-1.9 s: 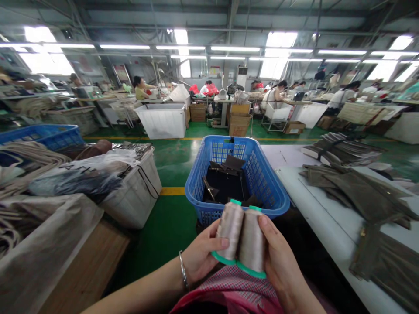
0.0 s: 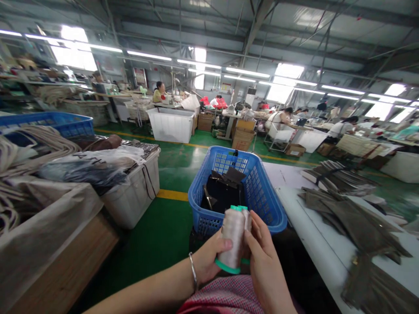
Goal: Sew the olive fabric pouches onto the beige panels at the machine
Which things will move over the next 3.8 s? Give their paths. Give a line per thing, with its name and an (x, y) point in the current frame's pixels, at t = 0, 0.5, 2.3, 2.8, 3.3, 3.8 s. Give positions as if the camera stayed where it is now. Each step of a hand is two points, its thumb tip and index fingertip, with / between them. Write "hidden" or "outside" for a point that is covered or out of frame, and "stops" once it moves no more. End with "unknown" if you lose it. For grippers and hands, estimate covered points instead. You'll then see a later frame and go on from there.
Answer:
beige thread spool with green base: (232, 240) (228, 237) (175, 194) (166, 198) (164, 213) (168, 214)
beige thread spool with green base: (246, 229) (253, 245) hidden hidden (188, 207) (197, 208)
left hand: (234, 248)/(242, 225) (226, 240)/(242, 233) (139, 188)/(161, 181) (114, 207)/(145, 187) (156, 214)/(182, 202) (164, 216)/(181, 204)
right hand: (249, 231)/(254, 215) (258, 242)/(259, 221) unknown

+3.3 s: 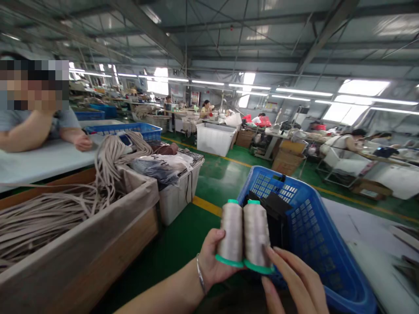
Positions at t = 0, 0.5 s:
left hand: (224, 232)/(249, 227) (236, 238)/(250, 230)

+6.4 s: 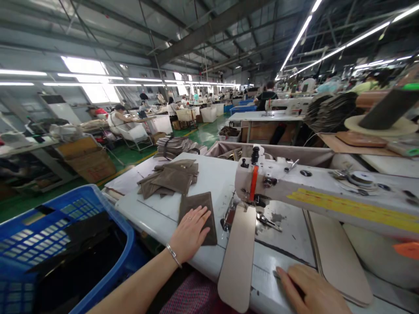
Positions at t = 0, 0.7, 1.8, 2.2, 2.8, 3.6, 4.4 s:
olive fabric pouch: (198, 218) (198, 218) (200, 220) (201, 221) (202, 226) (219, 244) (220, 241)
beige rounded panel: (239, 255) (239, 255) (240, 252) (240, 252) (240, 255) (245, 258) (245, 261)
left hand: (208, 228)/(213, 213) (209, 229)/(214, 213) (210, 235)/(216, 220) (211, 239)/(218, 222) (214, 201)/(212, 199) (241, 209)/(241, 211) (241, 211)/(243, 211)

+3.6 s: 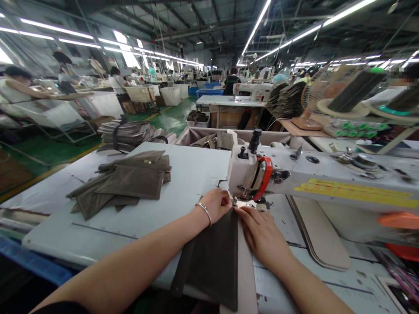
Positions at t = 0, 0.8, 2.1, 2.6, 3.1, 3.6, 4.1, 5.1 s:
olive fabric pouch: (211, 253) (212, 249) (213, 250) (213, 251) (215, 247) (216, 242) (214, 225) (216, 198)
beige rounded panel: (244, 262) (245, 264) (244, 265) (245, 263) (245, 259) (244, 258) (242, 241) (241, 212)
left hand: (230, 204)/(229, 206) (230, 207)/(232, 206) (230, 222)/(233, 209) (230, 224)/(234, 211) (230, 222)/(235, 209) (232, 270)/(238, 247) (227, 276)/(237, 272) (230, 232)/(236, 232)
right hand: (247, 226)/(236, 209) (247, 227)/(236, 213) (248, 243)/(237, 227) (249, 245)/(236, 228) (249, 244)/(237, 225) (247, 244)/(238, 229) stops

